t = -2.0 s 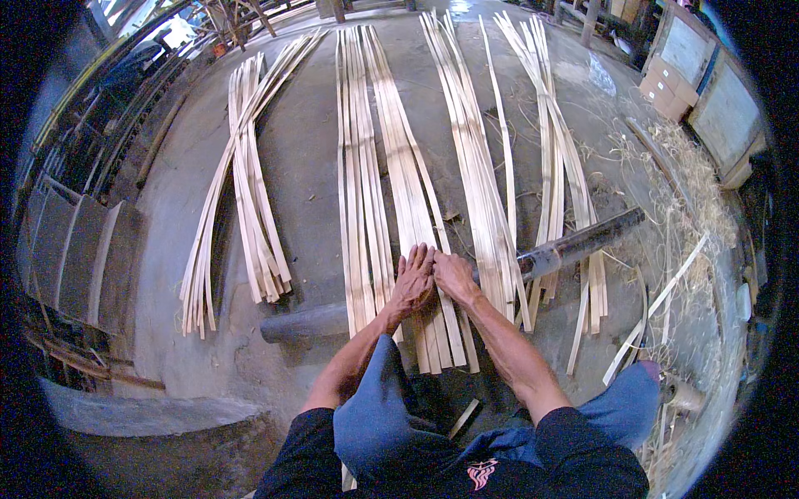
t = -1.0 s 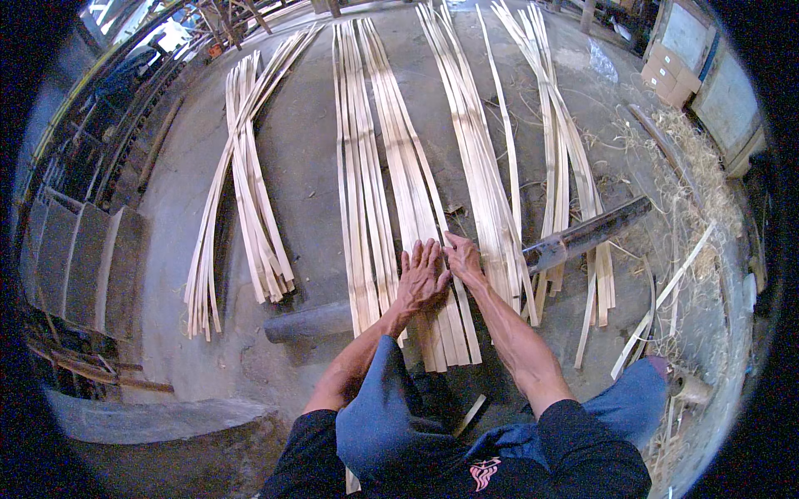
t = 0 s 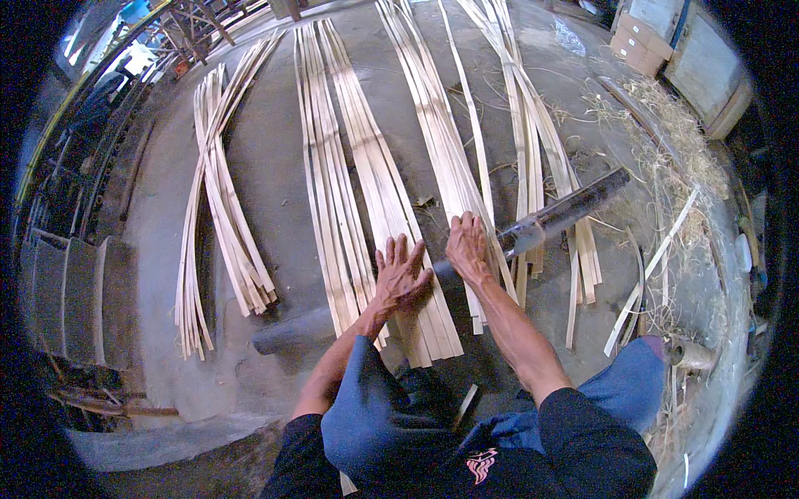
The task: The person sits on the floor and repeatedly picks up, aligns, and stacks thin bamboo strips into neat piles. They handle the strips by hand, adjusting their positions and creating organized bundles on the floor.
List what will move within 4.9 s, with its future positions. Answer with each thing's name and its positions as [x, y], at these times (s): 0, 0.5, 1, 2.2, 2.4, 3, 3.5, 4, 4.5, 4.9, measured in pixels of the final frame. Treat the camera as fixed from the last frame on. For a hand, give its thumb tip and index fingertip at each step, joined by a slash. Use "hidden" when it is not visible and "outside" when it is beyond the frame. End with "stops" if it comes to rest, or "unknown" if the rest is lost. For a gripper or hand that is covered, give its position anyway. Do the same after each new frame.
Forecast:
thin pale bamboo strip: hidden [443, 189] [425, 178] [407, 178] stops
thin pale bamboo strip: hidden hidden hidden hidden hidden hidden [444, 170] [444, 170] [439, 171] [419, 174]
right hand: [457, 231]/[458, 224] [456, 237]/[459, 225] [440, 245]/[446, 232] [444, 259]/[443, 236] [442, 262]/[442, 241] [438, 271]/[444, 253] [451, 258]/[457, 249] [464, 253]/[469, 242] [450, 234]/[460, 216] [444, 249]/[451, 233]

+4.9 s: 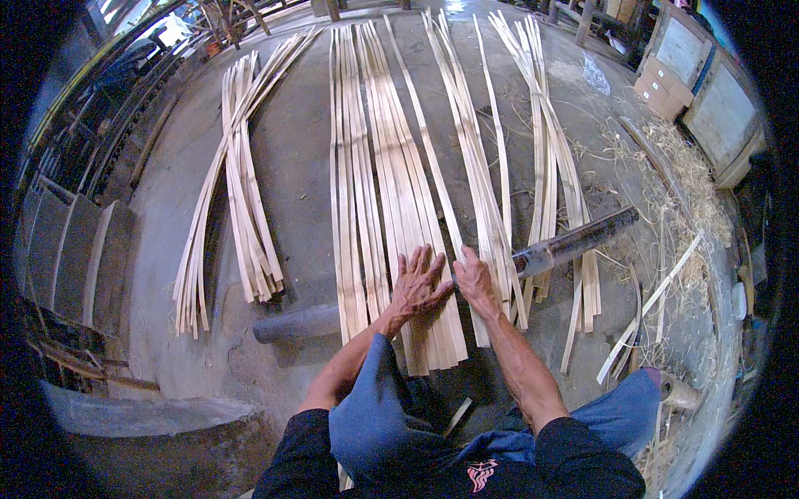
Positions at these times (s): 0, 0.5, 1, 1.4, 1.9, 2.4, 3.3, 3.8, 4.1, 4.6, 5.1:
left hand: [450, 285]/[440, 255] [448, 283]/[440, 253] [451, 283]/[438, 253] [451, 284]/[439, 254] [450, 284]/[440, 254] [450, 284]/[444, 255] [453, 284]/[449, 259] [471, 291]/[455, 257] [467, 296]/[451, 259] [453, 299]/[445, 262] [459, 296]/[447, 259]
right hand: [457, 263]/[465, 249] [450, 270]/[458, 251] [463, 258]/[465, 243] [458, 266]/[459, 245] [449, 263]/[453, 240] [452, 263]/[458, 248] [449, 272]/[456, 265] [492, 198]/[489, 189] [504, 253]/[501, 240] [504, 254]/[510, 247] [501, 238]/[500, 221]

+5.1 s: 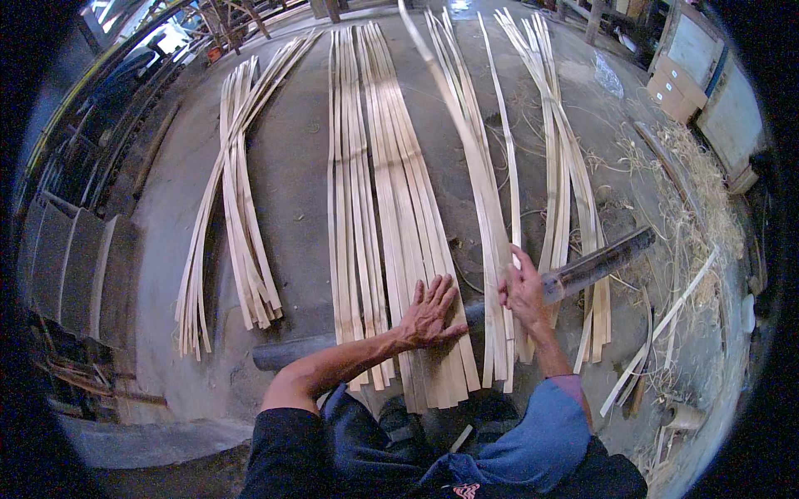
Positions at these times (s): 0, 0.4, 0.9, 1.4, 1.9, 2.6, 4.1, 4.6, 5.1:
thin pale bamboo strip: [489, 193] [457, 201] [443, 204] [447, 207] [448, 212] [453, 237] [448, 210] stops
thin pale bamboo strip: hidden hidden hidden hidden hidden hidden [503, 205] [468, 197] [465, 203]
right hand: [508, 268]/[509, 248] [478, 265]/[480, 250] [466, 284]/[467, 266] [465, 292]/[467, 280] [459, 272]/[461, 261] [456, 279]/[463, 258] [509, 263]/[517, 252] [491, 265]/[495, 252] [489, 278]/[492, 260]

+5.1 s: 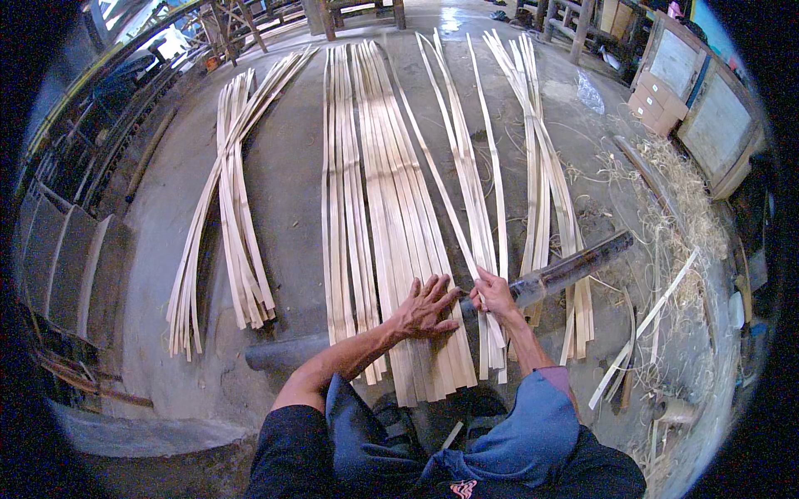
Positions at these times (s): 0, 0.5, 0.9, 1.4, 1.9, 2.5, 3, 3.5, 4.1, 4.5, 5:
thin pale bamboo strip: [451, 211] [444, 212] [443, 216] [447, 211] [411, 221] [404, 223] [410, 223] [401, 225] [402, 227] stops
left hand: [457, 324]/[455, 287] [455, 322]/[449, 279] [457, 320]/[454, 285] [457, 319]/[450, 282] [444, 324]/[448, 293] [418, 307]/[412, 273] [419, 307]/[410, 273] [413, 310]/[408, 284] [417, 312]/[415, 281] unknown
right hand: [474, 281]/[477, 265] [466, 305]/[472, 291] [467, 292]/[468, 281] [462, 271]/[463, 254] [432, 274]/[435, 258] [417, 288]/[418, 270] [425, 284]/[427, 263] [412, 292]/[417, 272] stops

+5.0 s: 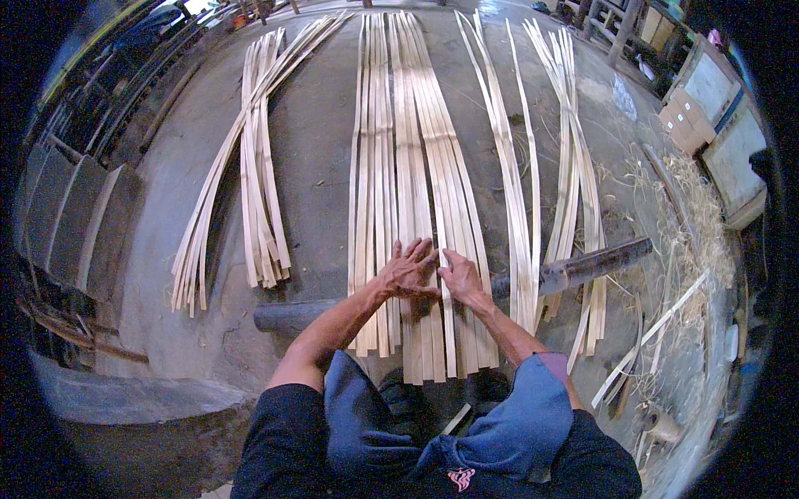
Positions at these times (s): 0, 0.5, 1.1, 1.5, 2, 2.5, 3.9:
right hand: [440, 270]/[445, 250] [436, 270]/[443, 250] [448, 255]/[456, 238] [451, 258]/[457, 240] [452, 253]/[460, 236] [450, 253]/[459, 238] [445, 267]/[452, 260]

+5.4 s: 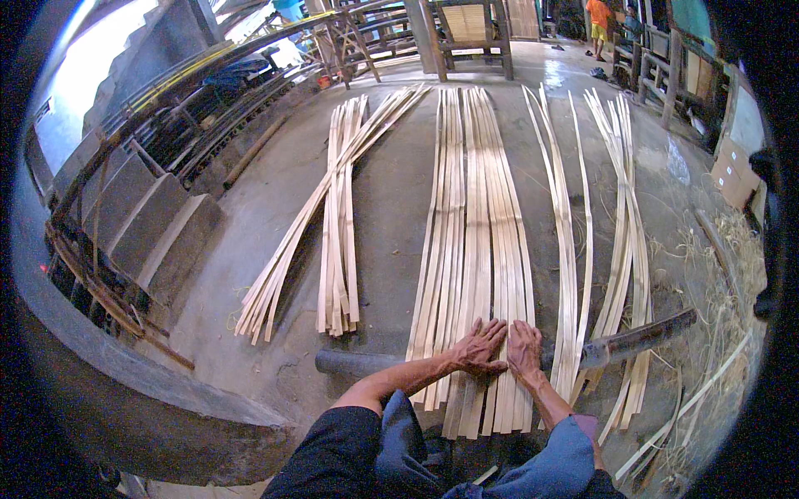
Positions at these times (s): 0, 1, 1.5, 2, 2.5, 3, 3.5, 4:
thin pale bamboo strip: [526, 256] [526, 256] [536, 280] stops
thin pale bamboo strip: [497, 258] [497, 258] [497, 258] [514, 283] [519, 283] [506, 277] stops
right hand: [510, 339]/[511, 325] [508, 339]/[512, 325] [503, 343]/[507, 328] [500, 340]/[509, 329] [500, 323]/[497, 323] [498, 317]/[499, 318] [489, 336]/[495, 322] [490, 340]/[494, 327]

